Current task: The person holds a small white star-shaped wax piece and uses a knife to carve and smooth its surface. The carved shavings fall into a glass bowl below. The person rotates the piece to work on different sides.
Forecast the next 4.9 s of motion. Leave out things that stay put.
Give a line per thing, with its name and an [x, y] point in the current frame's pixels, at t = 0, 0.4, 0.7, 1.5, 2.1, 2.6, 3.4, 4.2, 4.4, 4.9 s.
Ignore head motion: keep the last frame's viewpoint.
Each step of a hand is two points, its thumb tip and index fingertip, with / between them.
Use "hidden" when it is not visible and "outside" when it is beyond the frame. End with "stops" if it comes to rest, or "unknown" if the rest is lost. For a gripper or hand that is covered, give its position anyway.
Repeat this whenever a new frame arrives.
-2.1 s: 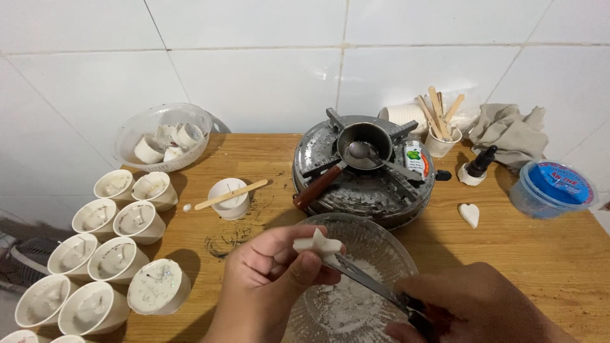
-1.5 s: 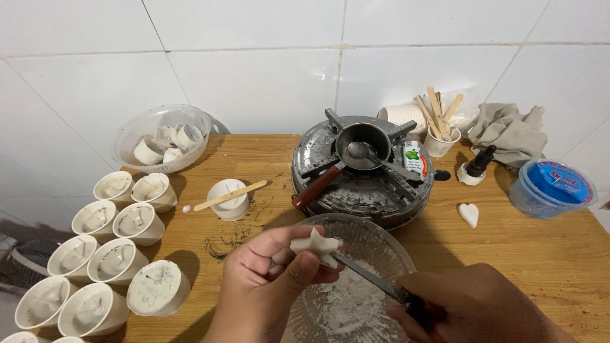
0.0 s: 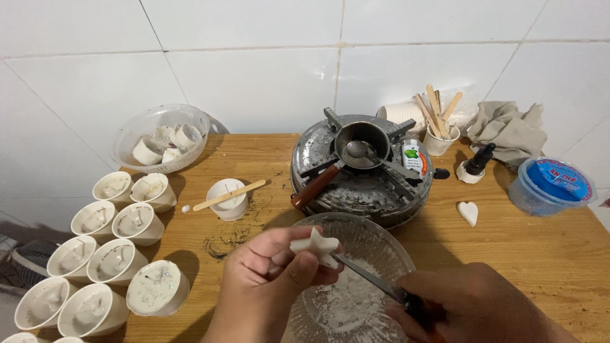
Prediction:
white star-shaped wax piece: [316, 246] [302, 228] [311, 235] [292, 233] [309, 233] [307, 239] [315, 239] stops
scissors with black and orange handles: [397, 294] [405, 286] [403, 293] [408, 296] [419, 289] [414, 283] [398, 285] [395, 290] stops
left hand: [314, 256]/[321, 233] [291, 232]/[305, 223] [305, 241]/[314, 225] [277, 230]/[296, 213] [283, 227]/[313, 217] [293, 234]/[312, 247] [314, 249]/[321, 223] [317, 252]/[319, 221] [319, 253]/[319, 222] [321, 255]/[321, 222]
right hand: [390, 308]/[411, 313] [392, 316]/[415, 304] [390, 319]/[403, 304] [401, 321]/[409, 309] [408, 321]/[408, 301] [401, 320]/[417, 302] [390, 315]/[399, 290] [389, 314]/[415, 308] [391, 308]/[403, 302] [393, 313]/[417, 312]

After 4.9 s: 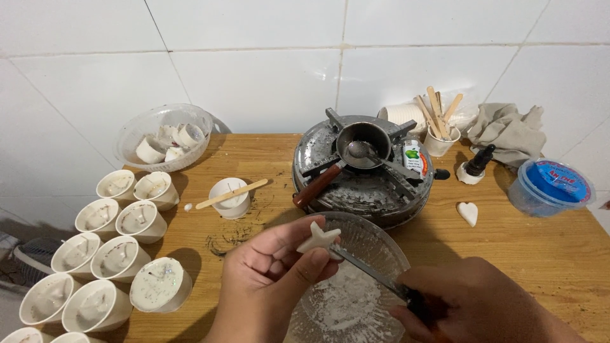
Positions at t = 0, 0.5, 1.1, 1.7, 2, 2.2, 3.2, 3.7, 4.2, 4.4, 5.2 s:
white star-shaped wax piece: [319, 238] [321, 240] [322, 232] [306, 214] [321, 227] [320, 224] [308, 226] [305, 207] [319, 224] [313, 219] hidden
scissors with black and orange handles: [400, 292] [401, 287] [420, 283] [419, 284] [425, 281] [426, 274] [401, 258] [396, 249] [408, 247] [406, 249] [425, 270]
left hand: [324, 254]/[323, 220] [325, 256]/[321, 220] [328, 253]/[326, 212] [302, 229]/[304, 179] [313, 236]/[301, 186] [305, 230]/[309, 208] [305, 236]/[291, 209] [303, 226]/[253, 167] [317, 241]/[258, 181] [310, 234]/[265, 179] outside/[426, 325]
right hand: [394, 312]/[419, 311] [398, 306]/[419, 305] [413, 318]/[414, 309] [412, 324]/[408, 305] [417, 319]/[419, 303] [418, 312]/[415, 299] [390, 279]/[400, 269] [387, 267]/[394, 258] [403, 263]/[427, 260] [408, 261]/[413, 249] [434, 305]/[460, 271]

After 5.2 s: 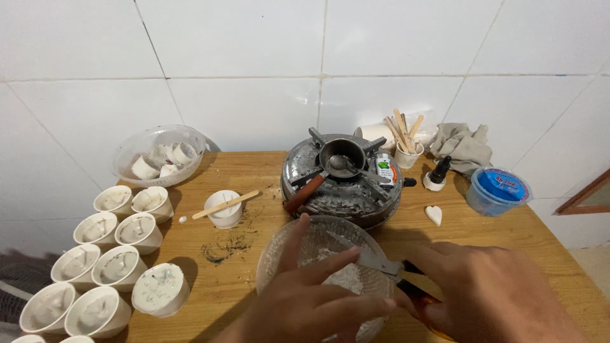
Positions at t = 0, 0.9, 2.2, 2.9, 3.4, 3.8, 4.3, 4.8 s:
white star-shaped wax piece: hidden hidden [293, 224] [308, 228] [305, 230] [296, 230] [298, 233] [301, 236]
scissors with black and orange handles: [393, 271] [391, 282] [400, 247] [422, 252] [392, 266] [388, 282] [383, 288] [376, 290]
left hand: [360, 327]/[388, 309] [343, 318]/[383, 304] [279, 218]/[293, 189] [303, 232]/[284, 200] [306, 248]/[297, 212] [308, 253]/[297, 204] [306, 252]/[298, 209] [312, 261]/[297, 214]
right hand: [402, 301]/[423, 270] [405, 305]/[420, 274] [409, 265]/[399, 238] [411, 286]/[454, 263] [392, 306]/[384, 287] [379, 322]/[375, 296] [375, 328]/[373, 305] [370, 328]/[372, 308]

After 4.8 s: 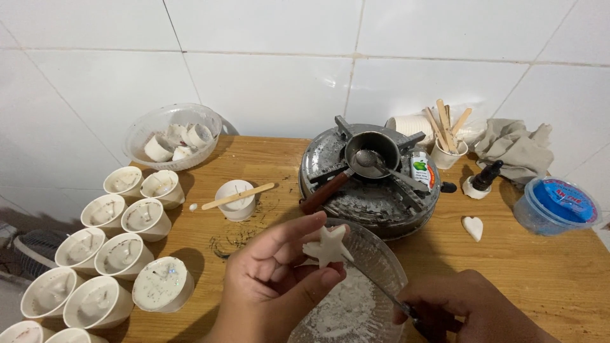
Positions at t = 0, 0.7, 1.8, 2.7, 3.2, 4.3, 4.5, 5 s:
left hand: [339, 278]/[326, 221] [338, 279]/[324, 223] [339, 277]/[318, 227] [327, 263]/[332, 228] stops
right hand: outside/[399, 328] outside/[401, 332] [393, 332]/[409, 332] [396, 319]/[407, 333] [394, 334]/[393, 319] [392, 321]/[396, 327] [392, 317]/[411, 332] [392, 320]/[404, 327]

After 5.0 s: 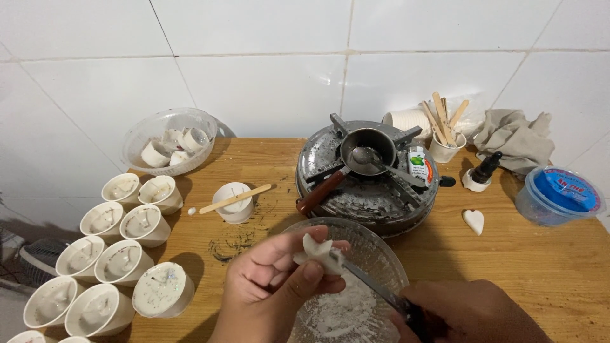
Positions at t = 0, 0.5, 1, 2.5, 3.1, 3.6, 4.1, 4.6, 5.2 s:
right hand: [389, 319]/[401, 325] [389, 333]/[393, 328] [385, 319]/[416, 332] [390, 335]/[400, 337] [389, 323]/[417, 334] [388, 333]/[417, 337] [390, 323]/[417, 332] [384, 334]/[406, 338] [384, 337]/[403, 336]

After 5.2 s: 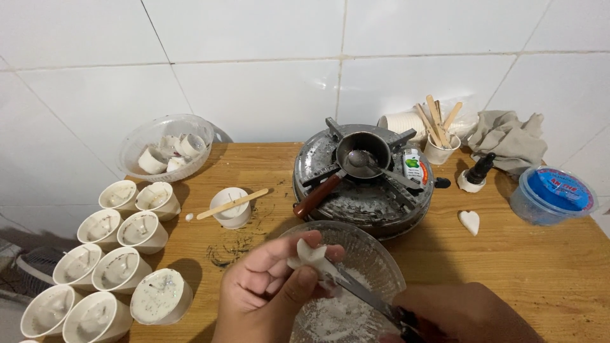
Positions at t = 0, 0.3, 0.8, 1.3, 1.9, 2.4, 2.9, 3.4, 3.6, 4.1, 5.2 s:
white star-shaped wax piece: [312, 257] [313, 260] [312, 259] [313, 258] [315, 259] [314, 260] [313, 261] [315, 258] [300, 241] [300, 246] [300, 250]
scissors with black and orange handles: [393, 314] [392, 312] [393, 319] [393, 311] [394, 313] [395, 313] [394, 311] [397, 306] [401, 301] [398, 280] [397, 299]
left hand: [313, 267]/[319, 239] [315, 269]/[321, 241] [315, 268]/[319, 239] [315, 267]/[319, 239] [316, 269]/[322, 240] [316, 268]/[323, 242] [314, 270]/[322, 241] [313, 269]/[322, 238] [294, 249]/[310, 220] [287, 239]/[302, 212] [301, 246]/[314, 227]
right hand: [381, 339]/[400, 337] [385, 329]/[406, 330] outside/[381, 329] [383, 323]/[402, 331] [384, 331]/[402, 337] [387, 330]/[404, 331] [382, 325]/[384, 327] [388, 321]/[409, 330] [389, 315]/[412, 317] [396, 294]/[420, 295] [389, 327]/[390, 302]

